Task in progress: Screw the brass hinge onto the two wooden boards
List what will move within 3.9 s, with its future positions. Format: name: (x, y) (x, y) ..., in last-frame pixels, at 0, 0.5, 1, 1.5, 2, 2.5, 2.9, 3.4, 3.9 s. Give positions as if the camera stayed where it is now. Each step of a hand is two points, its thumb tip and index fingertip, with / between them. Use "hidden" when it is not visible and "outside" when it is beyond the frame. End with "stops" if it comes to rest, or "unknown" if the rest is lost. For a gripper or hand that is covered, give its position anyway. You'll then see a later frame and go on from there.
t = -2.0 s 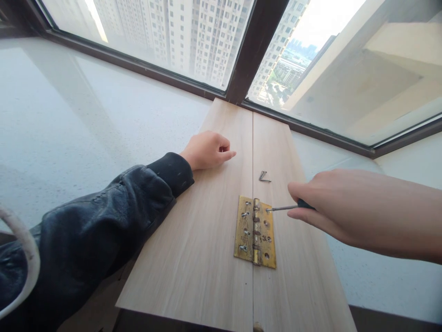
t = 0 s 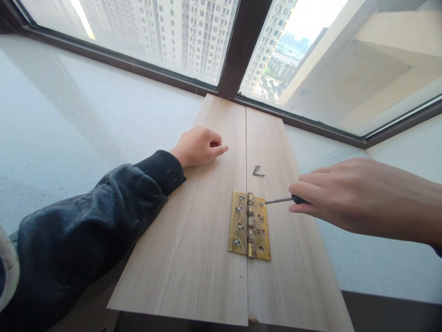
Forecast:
right hand: (292, 200)/(314, 206) (319, 191)/(308, 205) (281, 197)/(313, 209) (299, 193)/(299, 210) (307, 199)/(305, 215) (278, 199)/(303, 210) (315, 196)/(300, 209) (293, 197)/(294, 202) (283, 199)/(296, 210)

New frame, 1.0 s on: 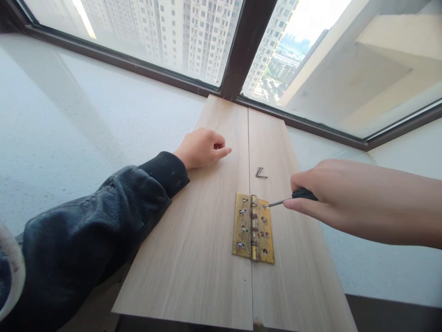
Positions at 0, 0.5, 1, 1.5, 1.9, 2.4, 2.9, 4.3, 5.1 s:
black-handled screwdriver: (297, 195) (294, 200) (297, 204) (299, 200) (299, 199) (301, 198) (302, 201) (299, 202) (298, 205)
right hand: (285, 200)/(317, 213) (303, 197)/(303, 213) (311, 202)/(309, 218) (282, 202)/(307, 213) (320, 199)/(304, 212) (297, 200)/(298, 204) (287, 202)/(299, 213) (287, 198)/(304, 213) (299, 205)/(315, 219)

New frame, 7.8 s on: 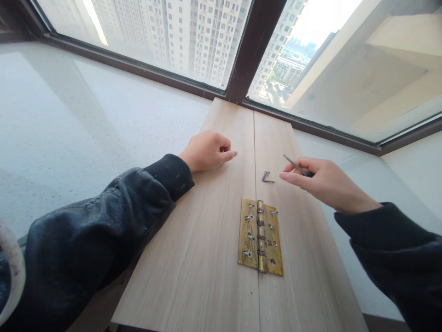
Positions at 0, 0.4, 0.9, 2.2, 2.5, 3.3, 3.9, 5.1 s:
black-handled screwdriver: (303, 172) (293, 187) (304, 211) (298, 227) (297, 225) (302, 226) (302, 226) (299, 226)
silver screw: (269, 182) (271, 185) (285, 212) (276, 222) stops
right hand: (281, 173)/(289, 179) (274, 184)/(275, 190) (289, 210)/(290, 218) (283, 225)/(280, 232) (277, 227)/(283, 233) (282, 227)/(272, 225) (282, 225)/(278, 230) (280, 225)/(275, 228)

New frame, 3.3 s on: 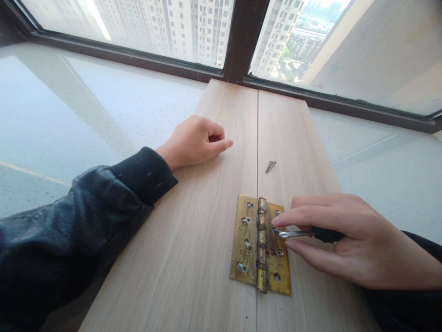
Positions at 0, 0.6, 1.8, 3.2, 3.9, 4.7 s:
black-handled screwdriver: (316, 233) (317, 233) (312, 232) (317, 238) (314, 239) (311, 240)
right hand: (288, 233)/(275, 229) (289, 229)/(283, 237) (286, 230)/(279, 234) (287, 232)/(274, 239) unknown

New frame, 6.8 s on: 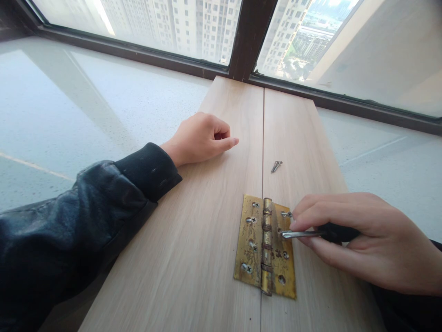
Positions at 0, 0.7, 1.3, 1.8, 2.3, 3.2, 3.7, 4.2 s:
right hand: (298, 231)/(298, 237) (301, 231)/(296, 238) (288, 242)/(287, 231) (291, 229)/(291, 236) (293, 229)/(286, 235) (294, 233)/(279, 234) (292, 236)/(283, 234) (295, 234)/(285, 239)

